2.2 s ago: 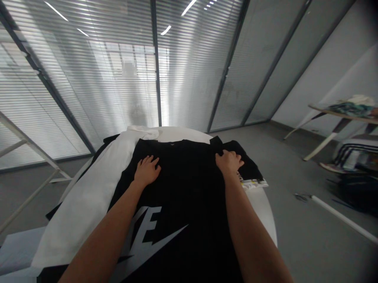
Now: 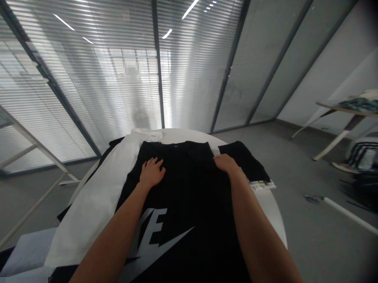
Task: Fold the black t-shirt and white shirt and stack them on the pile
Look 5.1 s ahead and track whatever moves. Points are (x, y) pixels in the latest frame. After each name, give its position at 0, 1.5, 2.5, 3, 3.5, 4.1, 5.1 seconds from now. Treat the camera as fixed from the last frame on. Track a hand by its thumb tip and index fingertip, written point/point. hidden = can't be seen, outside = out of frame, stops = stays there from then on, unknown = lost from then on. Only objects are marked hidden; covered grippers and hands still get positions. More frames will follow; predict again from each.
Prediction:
black Nike t-shirt: (179, 205) (180, 205) (171, 206) (167, 206) (159, 203) (157, 195) (158, 204)
left hand: (164, 167)/(163, 160) (163, 167)/(163, 160) (167, 162)/(164, 154) (160, 161)/(157, 153) (151, 149)/(152, 140) (142, 148)/(143, 141) (139, 169)/(140, 160)
right hand: (216, 159)/(214, 158) (211, 159)/(207, 159) (176, 175)/(178, 175) (174, 183)/(173, 179) (155, 182)/(152, 176) (146, 217)/(132, 204) (175, 172)/(171, 164)

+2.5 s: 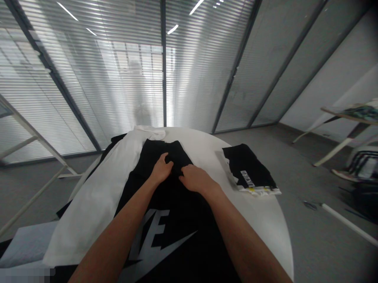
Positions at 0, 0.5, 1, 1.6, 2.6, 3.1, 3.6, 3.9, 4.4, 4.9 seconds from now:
black Nike t-shirt: (174, 208) (170, 207) (162, 204) (161, 196) (161, 204) (173, 202) (195, 192) (194, 189) (188, 182) (190, 175)
left hand: (171, 162)/(167, 153) (164, 161)/(161, 152) (155, 148)/(156, 138) (145, 146)/(147, 139) (142, 167)/(142, 158) (160, 161)/(162, 157) (178, 149)/(180, 146) (181, 166)/(182, 159) (175, 163)/(176, 158) (177, 163)/(177, 156)
right hand: (181, 176)/(183, 176) (179, 185)/(177, 181) (160, 184)/(156, 176) (152, 221)/(137, 206) (178, 173)/(174, 164) (196, 168)/(190, 168) (205, 149)/(207, 145) (198, 167)/(196, 161) (195, 167)/(192, 161) (197, 178)/(197, 169)

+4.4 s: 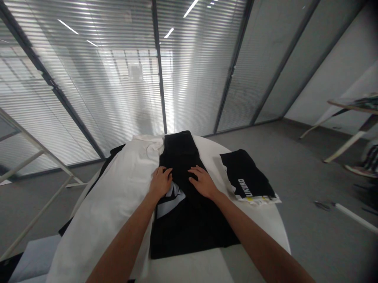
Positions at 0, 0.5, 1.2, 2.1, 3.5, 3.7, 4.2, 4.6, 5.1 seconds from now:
black Nike t-shirt: (184, 193) (185, 186) (186, 183) (188, 184) (186, 189) (185, 188) (185, 192) stops
left hand: (171, 174)/(172, 168) (173, 175)/(173, 167) (175, 193)/(178, 184) (176, 213)/(182, 201) (177, 217)/(182, 209) (173, 211)/(178, 204) (169, 205)/(177, 201) (169, 202)/(171, 199) (174, 220)/(179, 204)
right hand: (191, 178)/(188, 171) (192, 190)/(193, 180) (197, 189)/(193, 186) (197, 201)/(200, 188) (193, 200)/(191, 198) (188, 208)/(184, 197) (184, 232)/(174, 217) (185, 215)/(179, 210) (199, 194)/(196, 189)

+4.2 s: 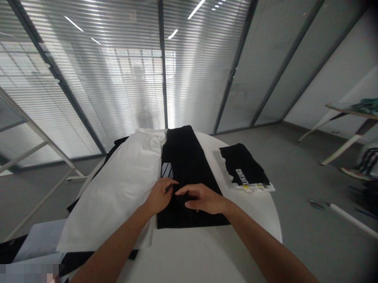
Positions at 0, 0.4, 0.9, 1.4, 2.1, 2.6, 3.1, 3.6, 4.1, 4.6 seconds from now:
black Nike t-shirt: (187, 175) (186, 175) (186, 176) (185, 177) (184, 180) (184, 180) (187, 185) (188, 188) (192, 200) (192, 200)
left hand: (171, 186)/(179, 184) (171, 183)/(173, 182) (176, 198)/(181, 187) (165, 200)/(172, 196) (158, 215)/(166, 210) (154, 220)/(166, 212) (167, 208)/(169, 207) (171, 208)/(171, 214) (172, 186)/(172, 191) (173, 157)/(168, 161)
right hand: (186, 205)/(176, 194) (187, 194)/(181, 190) (199, 179)/(197, 176) (200, 182)/(198, 177) (200, 181)/(202, 176) (202, 181)/(205, 174) (209, 184)/(206, 180) (200, 182)/(200, 182) (201, 178)/(200, 174) (203, 175)/(200, 171)

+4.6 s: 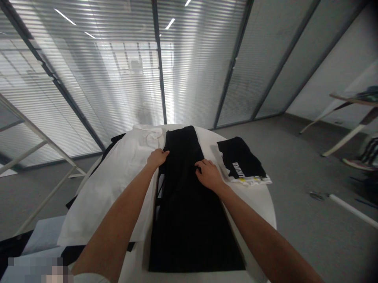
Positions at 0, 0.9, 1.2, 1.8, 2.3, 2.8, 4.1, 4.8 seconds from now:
black Nike t-shirt: (188, 194) (186, 193) (186, 193) (187, 202) (188, 206) stops
left hand: (169, 152)/(164, 156) (165, 152)/(164, 149) (165, 155)/(167, 148) (168, 161)/(169, 161) (167, 159)/(169, 160) (166, 160)/(165, 150) (166, 162)/(164, 148) (164, 163)/(166, 150)
right hand: (199, 169)/(196, 165) (200, 167)/(197, 164) (199, 167)/(197, 159) (198, 166)/(196, 163) (199, 164)/(197, 162) (198, 165)/(197, 158) (203, 158)/(199, 157) (203, 160)/(204, 155)

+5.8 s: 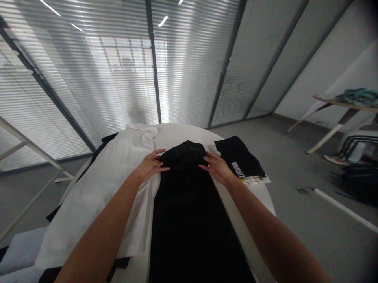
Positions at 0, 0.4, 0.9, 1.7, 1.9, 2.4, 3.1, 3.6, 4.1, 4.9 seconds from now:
left hand: (163, 165)/(165, 150) (159, 164)/(163, 152) (165, 167)/(169, 159) (181, 173)/(181, 161) (181, 177)/(179, 164) (177, 171)/(177, 165) (164, 169)/(163, 163) (160, 170)/(160, 172) (164, 168)/(164, 165) (162, 156)/(162, 152)
right hand: (204, 159)/(205, 152) (207, 161)/(208, 160) (201, 165)/(199, 160) (189, 177)/(182, 166) (191, 180)/(184, 169) (199, 164)/(195, 160) (202, 165)/(199, 158) (200, 168)/(198, 161) (202, 165)/(199, 158) (206, 158)/(210, 155)

